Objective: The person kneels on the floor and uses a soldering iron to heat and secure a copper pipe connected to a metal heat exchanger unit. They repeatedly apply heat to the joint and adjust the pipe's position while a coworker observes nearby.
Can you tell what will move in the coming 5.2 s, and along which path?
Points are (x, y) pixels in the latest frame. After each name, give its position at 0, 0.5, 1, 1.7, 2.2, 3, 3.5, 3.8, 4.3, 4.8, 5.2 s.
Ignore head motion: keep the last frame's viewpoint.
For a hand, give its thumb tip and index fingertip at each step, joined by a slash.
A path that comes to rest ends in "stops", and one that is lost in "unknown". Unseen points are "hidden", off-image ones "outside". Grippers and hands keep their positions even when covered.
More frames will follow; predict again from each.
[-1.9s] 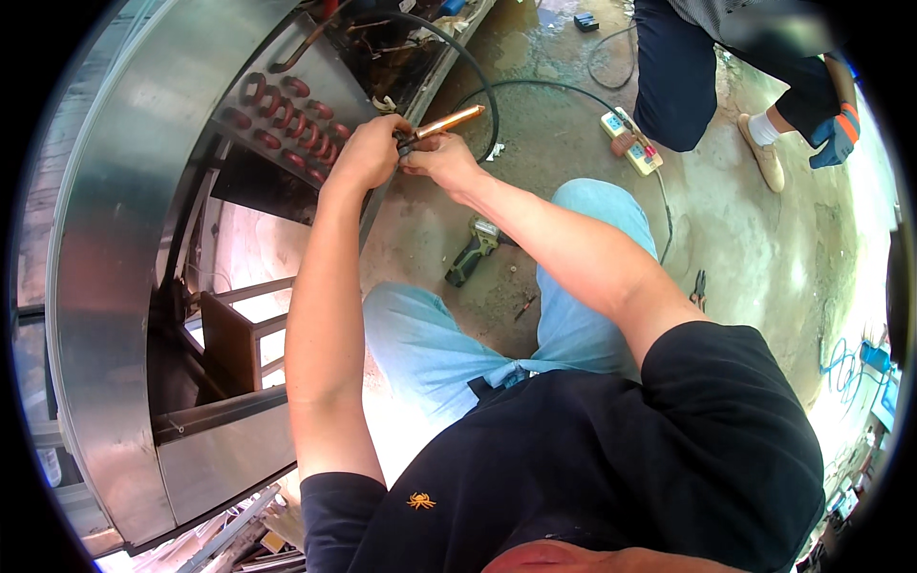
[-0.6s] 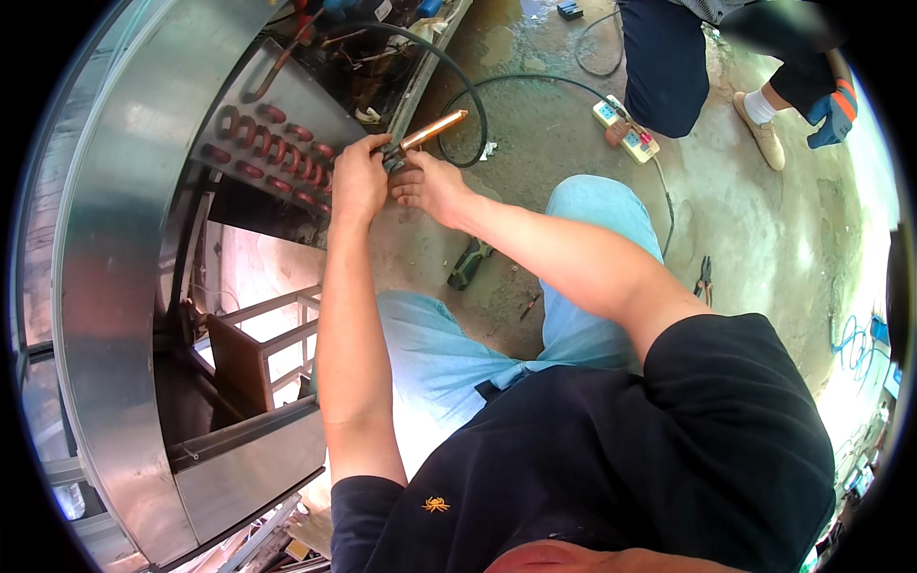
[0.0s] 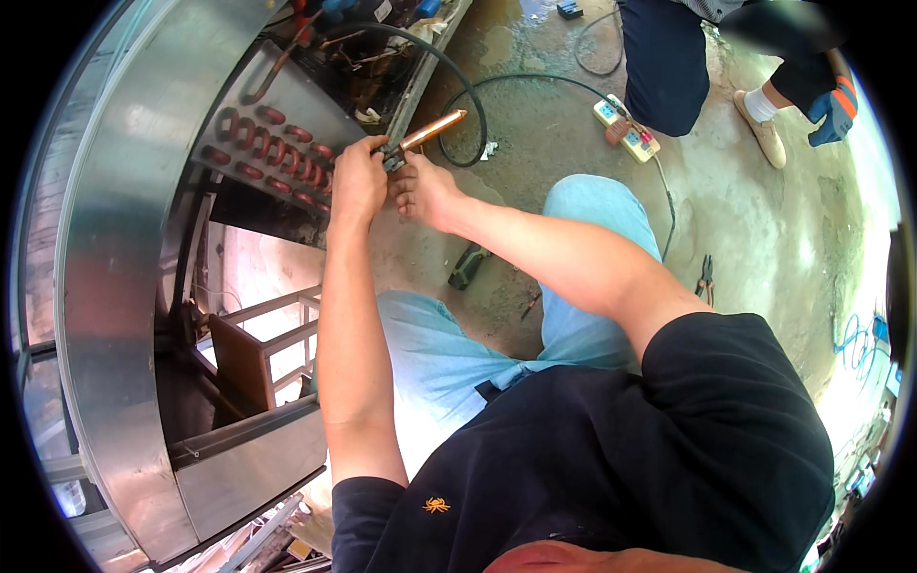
left hand: (378, 152)/(382, 138) (377, 153)/(383, 139) (379, 151)/(384, 138) (380, 151)/(385, 138) (348, 207)/(311, 212) (349, 206)/(307, 198) stops
right hand: (405, 159)/(391, 177) (406, 160)/(390, 179) (403, 158)/(389, 176) (401, 158)/(389, 170) (406, 154)/(404, 169) (386, 143)/(402, 137) (402, 145)/(415, 158) (407, 119)/(391, 126) (401, 145)/(404, 172) (412, 151)/(408, 159) (414, 148)/(404, 160)

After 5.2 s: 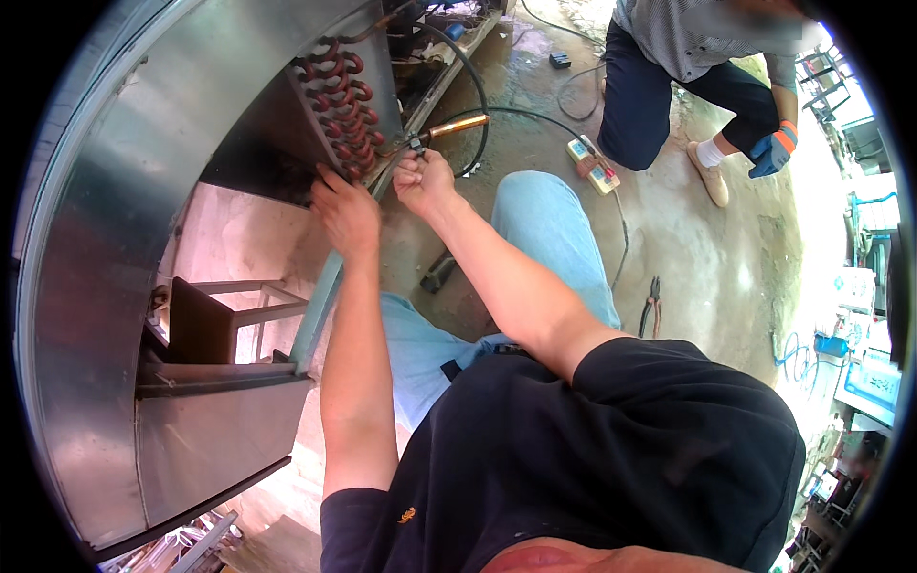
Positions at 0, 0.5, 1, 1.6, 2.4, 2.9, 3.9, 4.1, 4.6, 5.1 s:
right hand: (420, 148)/(412, 155) (425, 131)/(409, 137) (415, 151)/(426, 158) (403, 144)/(416, 130) (400, 127)/(424, 134) (468, 119)/(460, 139) (420, 142)/(411, 169) (423, 141)/(405, 162) (420, 141)/(407, 160) (428, 140)/(417, 145)

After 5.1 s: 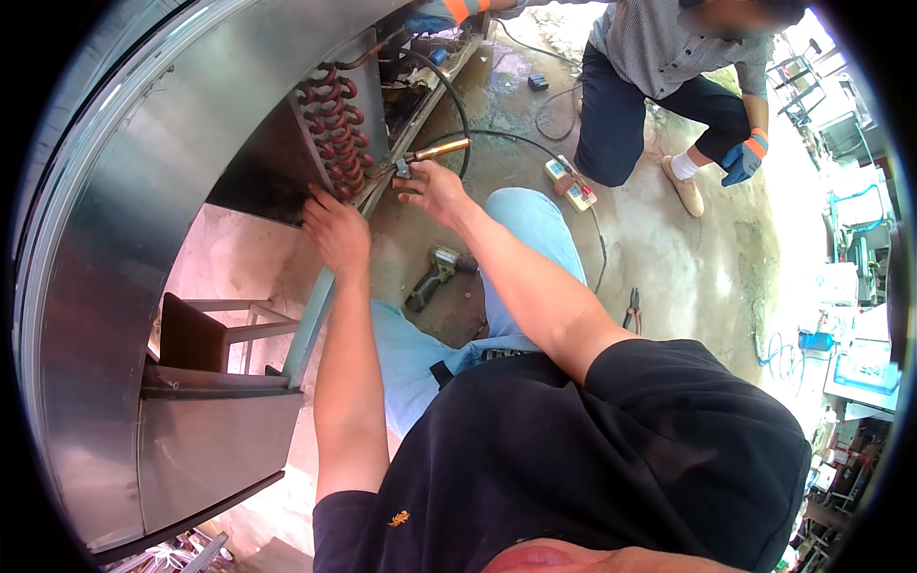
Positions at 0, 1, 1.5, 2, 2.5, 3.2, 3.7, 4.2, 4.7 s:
right hand: (414, 161)/(404, 166) (443, 165)/(451, 137) (397, 175)/(403, 154) (385, 153)/(399, 148) (384, 153)/(406, 169) (402, 183)/(397, 158) (389, 174)/(393, 162) (398, 182)/(401, 158) (387, 152)/(404, 151)

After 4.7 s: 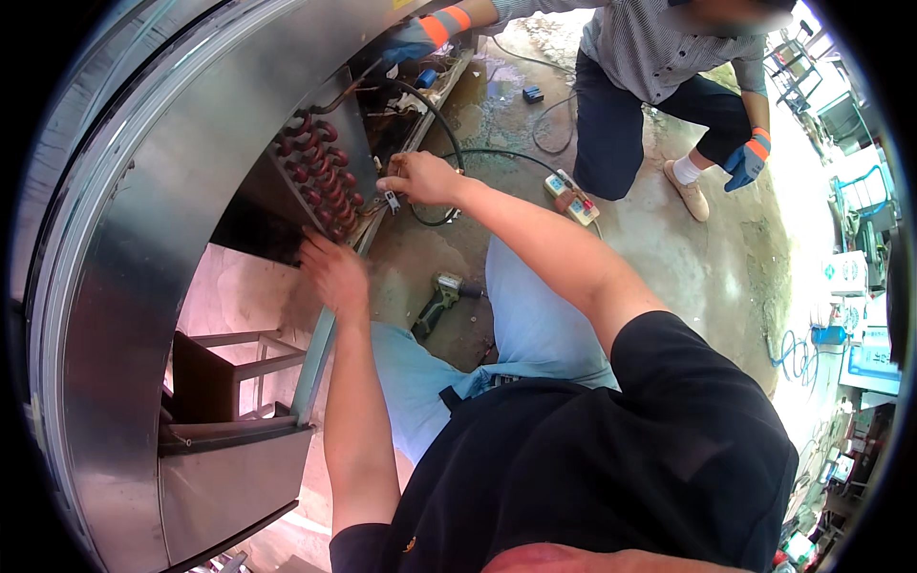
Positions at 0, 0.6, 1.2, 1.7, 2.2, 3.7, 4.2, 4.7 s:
right hand: (380, 187)/(397, 183) (379, 185)/(392, 188) (406, 219)/(398, 189) (406, 219)/(410, 193) (381, 186)/(396, 177) (417, 183)/(397, 210) (403, 203)/(399, 212) (409, 197)/(391, 219)

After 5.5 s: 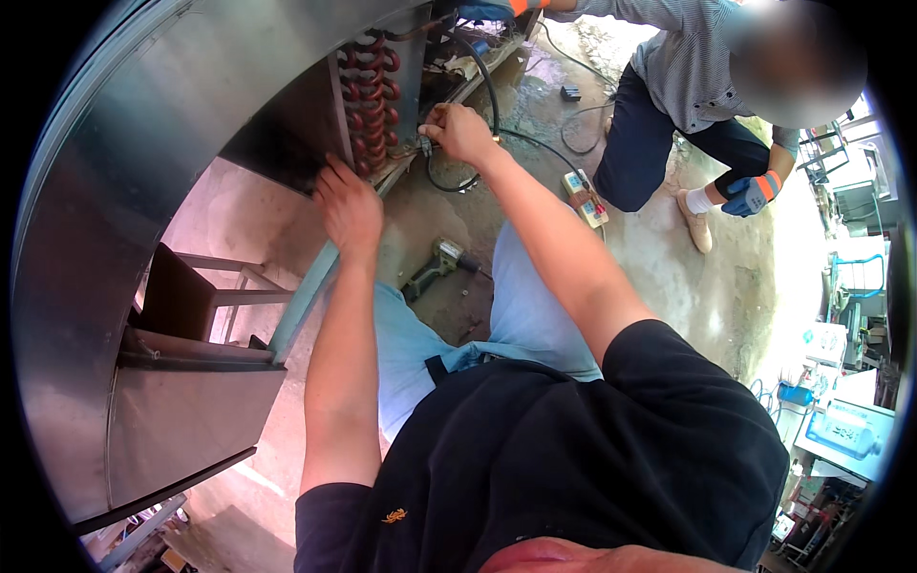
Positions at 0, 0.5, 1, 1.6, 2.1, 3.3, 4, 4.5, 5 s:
right hand: (418, 131)/(434, 124) (413, 135)/(431, 142) (428, 183)/(444, 157) (425, 174)/(428, 141) (416, 135)/(437, 148) (412, 133)/(428, 145) (416, 150)/(421, 132) (417, 172)/(425, 143) (406, 129)/(422, 143)

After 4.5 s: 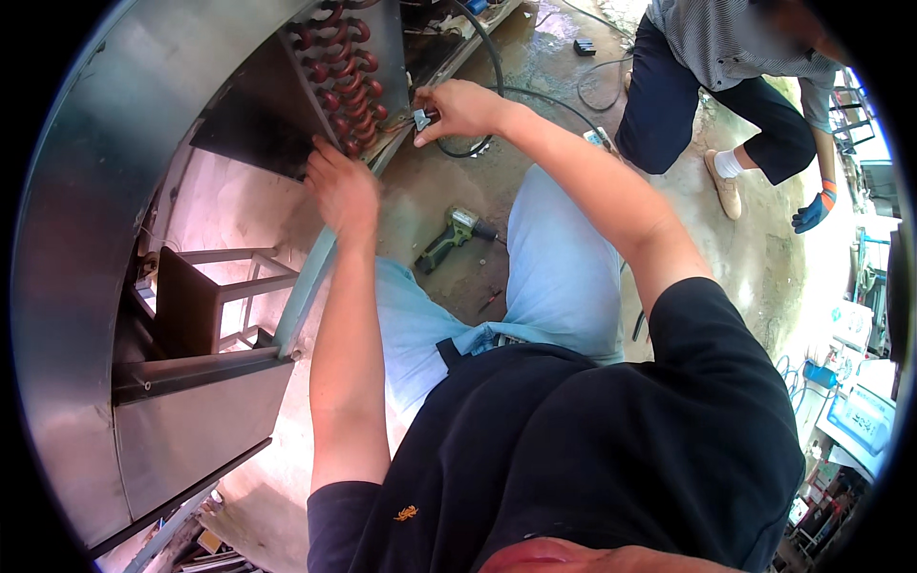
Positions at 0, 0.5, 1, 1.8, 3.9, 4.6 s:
right hand: (417, 141)/(424, 110) (401, 97)/(423, 109) (422, 142)/(411, 94) (422, 142)/(432, 111) (430, 116)/(423, 121) (433, 125)/(425, 121)

